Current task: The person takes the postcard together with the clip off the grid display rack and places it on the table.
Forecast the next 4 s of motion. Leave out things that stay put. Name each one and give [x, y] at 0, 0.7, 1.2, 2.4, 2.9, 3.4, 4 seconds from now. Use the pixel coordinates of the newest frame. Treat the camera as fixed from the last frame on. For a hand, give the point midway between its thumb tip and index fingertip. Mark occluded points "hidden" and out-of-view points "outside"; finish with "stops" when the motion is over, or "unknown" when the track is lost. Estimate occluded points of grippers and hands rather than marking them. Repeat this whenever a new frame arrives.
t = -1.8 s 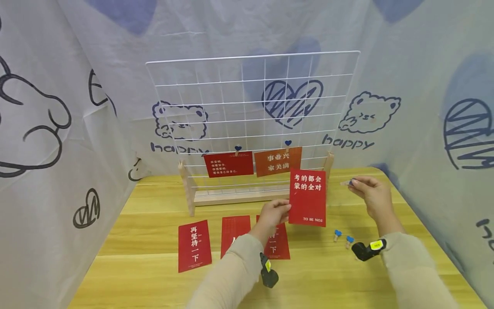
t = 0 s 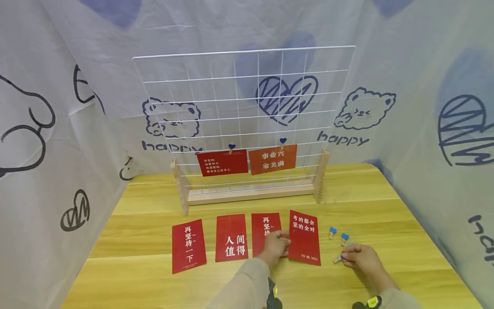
red postcard reading 考的都会 蒙的全对: [304, 238] [305, 241] [292, 244] stops
left hand: [287, 232] [286, 231] [283, 230] [249, 215] [223, 207] [204, 195] [199, 183]
right hand: [336, 250] [336, 248] [341, 249] [312, 222] [285, 207] [265, 188] [244, 165]

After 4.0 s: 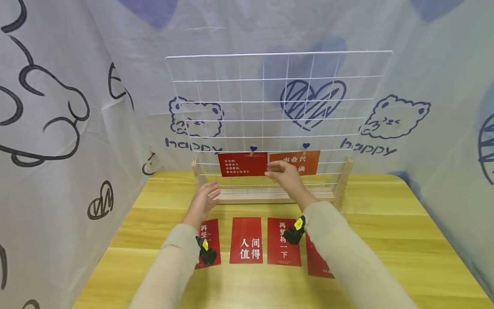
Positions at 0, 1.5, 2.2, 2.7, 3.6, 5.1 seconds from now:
red postcard with four lines of small text: [243, 164] [242, 166] [243, 170] [242, 175] [244, 190] [245, 248]
wooden clip with dark blue heart: [253, 150] [253, 151] [258, 152] [259, 150] [268, 171] [308, 232]
left hand: [217, 183] [221, 169] [221, 173] [221, 179] [223, 194] [220, 247]
right hand: [264, 168] [250, 146] [257, 148] [259, 147] [270, 167] [307, 224]

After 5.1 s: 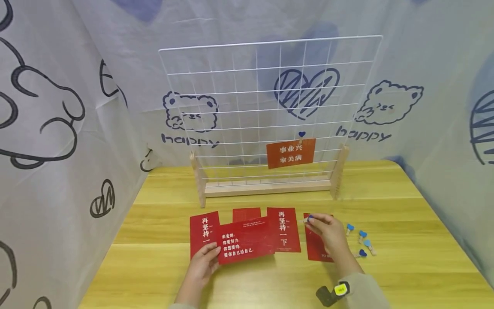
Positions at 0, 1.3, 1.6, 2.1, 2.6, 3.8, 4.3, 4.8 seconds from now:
red postcard with four lines of small text: [245, 239] [246, 276] [245, 279] [246, 284] [246, 284] [249, 280] stops
wooden clip with dark blue heart: [306, 221] [360, 265] [362, 270] stops
left hand: [221, 240] [223, 271] [222, 275] [219, 277] [217, 275] [247, 216] [251, 188] [257, 173]
right hand: [305, 213] [354, 254] [356, 260] [359, 262] [358, 260] [333, 212] [315, 184] [306, 163]

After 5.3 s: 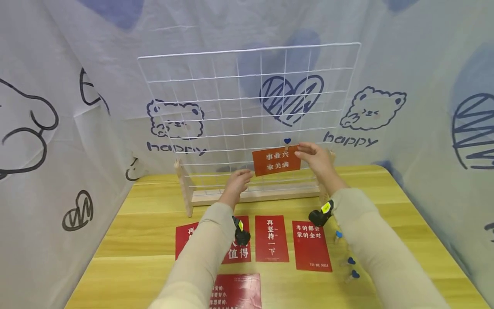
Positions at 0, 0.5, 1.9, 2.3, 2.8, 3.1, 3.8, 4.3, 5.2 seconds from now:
orange postcard reading 事业兴 家美满: [276, 160] [276, 160] [275, 164] [275, 166] [275, 167] [276, 172] [275, 191] [279, 206] [280, 242]
wooden clip with dark blue heart: [287, 143] [287, 143] [289, 147] [288, 148] [292, 146] [296, 148] [302, 163] [308, 176] [328, 214]
left hand: [250, 170] [253, 165] [253, 164] [252, 164] [253, 166] [251, 172] [250, 189] [252, 204] [251, 237]
right hand: [293, 148] [287, 140] [283, 142] [284, 143] [289, 141] [293, 142] [301, 159] [306, 171] [326, 206]

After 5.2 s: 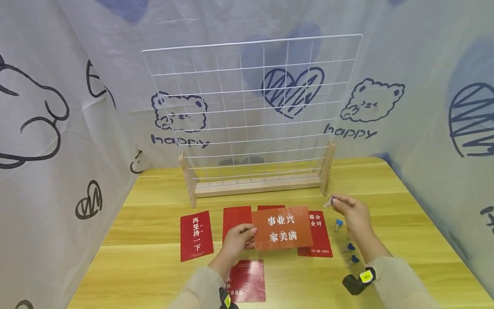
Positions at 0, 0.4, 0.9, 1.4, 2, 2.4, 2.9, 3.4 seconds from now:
orange postcard reading 事业兴 家美满: [283, 228] [288, 242] [295, 255] [300, 268] [301, 274] [304, 280] stops
wooden clip with dark blue heart: [329, 203] [338, 220] [352, 238] [363, 255] [367, 268] stops
left hand: [255, 225] [260, 237] [268, 248] [273, 259] [274, 264] stops
right hand: [326, 195] [334, 212] [346, 229] [355, 243] [359, 255] [357, 257] [359, 256] [361, 255]

